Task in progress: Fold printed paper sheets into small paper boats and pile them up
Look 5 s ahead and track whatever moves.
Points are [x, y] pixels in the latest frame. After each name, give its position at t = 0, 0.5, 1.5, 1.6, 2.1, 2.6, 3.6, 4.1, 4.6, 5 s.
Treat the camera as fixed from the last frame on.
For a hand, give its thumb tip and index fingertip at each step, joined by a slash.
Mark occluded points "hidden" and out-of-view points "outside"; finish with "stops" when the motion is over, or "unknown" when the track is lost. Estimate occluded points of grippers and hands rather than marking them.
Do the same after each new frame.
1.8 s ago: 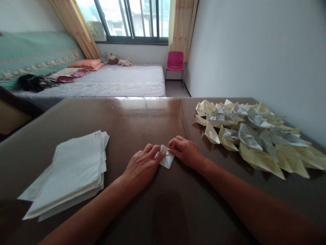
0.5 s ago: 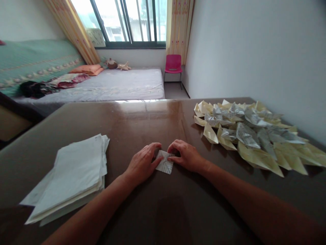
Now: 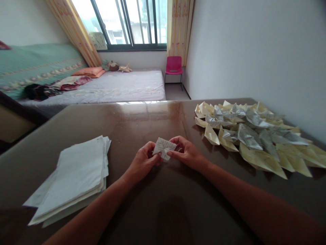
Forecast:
folded printed paper boat: [164, 148] [168, 153] [167, 150] [168, 151] [169, 152] [169, 153] [166, 147] [165, 154] [165, 155] [166, 157]
left hand: [164, 153]/[161, 152] [161, 157]/[165, 154] [160, 153]/[165, 145] [160, 153]/[165, 144] [161, 155]/[168, 151] [159, 162]/[167, 152] [161, 153]/[164, 141] [166, 160]/[169, 143] [161, 161]/[166, 148] [159, 159]/[163, 157]
right hand: [168, 152]/[170, 145] [171, 156]/[170, 154] [174, 150]/[176, 148] [174, 150]/[175, 148] [178, 155]/[175, 153] [180, 160]/[174, 155] [174, 150]/[169, 143] [170, 159]/[165, 150] [171, 159]/[167, 152] [173, 158]/[168, 155]

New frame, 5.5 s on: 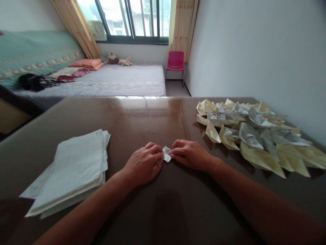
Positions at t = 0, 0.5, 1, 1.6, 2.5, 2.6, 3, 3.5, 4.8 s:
folded printed paper boat: [167, 154] [168, 152] [166, 155] [169, 157] [166, 154] [167, 154] [169, 157] [168, 152] [165, 144]
left hand: [162, 160]/[166, 160] [169, 161]/[165, 165] [166, 157]/[162, 160] [170, 164]/[163, 166] [165, 150]/[166, 152] [165, 150]/[166, 151] [165, 150]/[165, 152] [162, 146]/[163, 149] [156, 141]/[154, 143]
right hand: [173, 158]/[169, 157] [169, 156]/[166, 146] [167, 154]/[167, 152] [168, 151]/[177, 159] [168, 154]/[170, 153] [168, 151]/[170, 152] [169, 151]/[171, 154] [172, 147]/[173, 151] [178, 139]/[179, 141]

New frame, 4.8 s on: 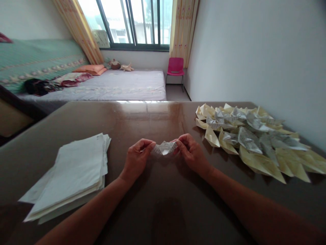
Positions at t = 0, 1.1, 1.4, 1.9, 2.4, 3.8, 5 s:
left hand: [156, 145]/[154, 147] [158, 149]/[155, 150] [160, 151]/[155, 152] [163, 154]/[158, 155] [162, 150]/[154, 154] [162, 153]/[165, 144] [159, 150]/[160, 138]
right hand: [177, 143]/[178, 145] [181, 139]/[181, 142] [172, 151]/[174, 139] [172, 150]/[174, 150] [172, 148]/[173, 150] [177, 150]/[170, 148] [179, 143]/[176, 143]

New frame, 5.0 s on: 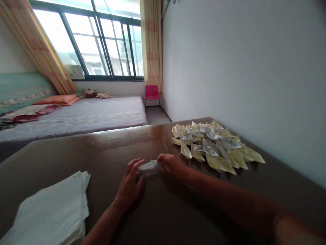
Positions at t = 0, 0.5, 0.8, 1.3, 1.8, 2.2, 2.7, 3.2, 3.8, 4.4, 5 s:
folded printed paper boat: [149, 165] [198, 129] hidden hidden hidden hidden hidden hidden hidden hidden hidden
white printed paper sheet: [50, 211] [50, 211] [50, 211] [49, 222] [48, 226] [46, 227] [108, 194] [138, 179] [140, 172] stops
left hand: [143, 175]/[144, 162] [141, 176]/[146, 169] [145, 184]/[150, 179] [71, 234]/[68, 220] [64, 227]/[66, 226] [59, 224]/[61, 223] [117, 200]/[120, 199] [134, 230]/[146, 188] [129, 178]/[123, 162] [132, 179]/[133, 178] [141, 181]/[145, 170]
right hand: [160, 163]/[158, 164] [196, 128]/[199, 126] [165, 175]/[162, 171] [164, 182]/[159, 182] [164, 182]/[160, 182] [164, 182]/[160, 182] [160, 184]/[151, 172] [160, 180]/[157, 184] [153, 168]/[152, 162] [152, 168]/[150, 168] [153, 169]/[151, 167]

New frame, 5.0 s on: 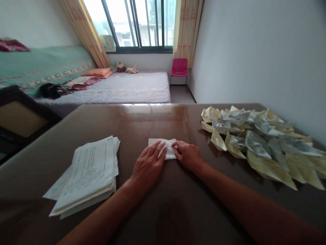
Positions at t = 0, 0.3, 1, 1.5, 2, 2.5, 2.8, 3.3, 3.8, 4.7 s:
white printed paper sheet: [163, 149] [162, 150] [163, 150] [163, 150] [165, 148] [168, 160] [169, 161] [170, 160] [169, 153] [168, 153]
left hand: [163, 158]/[168, 149] [174, 173]/[171, 154] [168, 171]/[173, 158] [153, 163]/[159, 159] [156, 158]/[160, 154] [155, 156]/[160, 152] [153, 154]/[158, 150] [157, 164]/[165, 163] [154, 165]/[160, 166] [155, 159]/[159, 160]
right hand: [176, 149]/[173, 146] [176, 149]/[173, 146] [177, 161]/[173, 160] [177, 160]/[177, 158] [177, 154]/[177, 154] [176, 166]/[171, 165] [178, 166]/[173, 166] [181, 167]/[175, 168] [174, 150]/[180, 154] [172, 148]/[175, 150]

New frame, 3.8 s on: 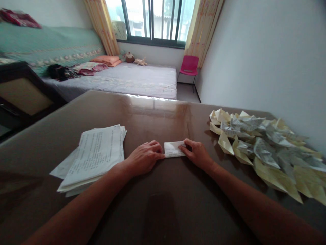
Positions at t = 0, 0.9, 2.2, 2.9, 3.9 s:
left hand: [160, 159]/[165, 160] [162, 153]/[165, 154] [166, 167]/[172, 156] [162, 150]/[167, 140] [164, 148]/[169, 137]
right hand: [181, 147]/[186, 151] [178, 145]/[181, 147] [185, 163]/[182, 160] [181, 152]/[180, 151] [180, 147]/[175, 144]

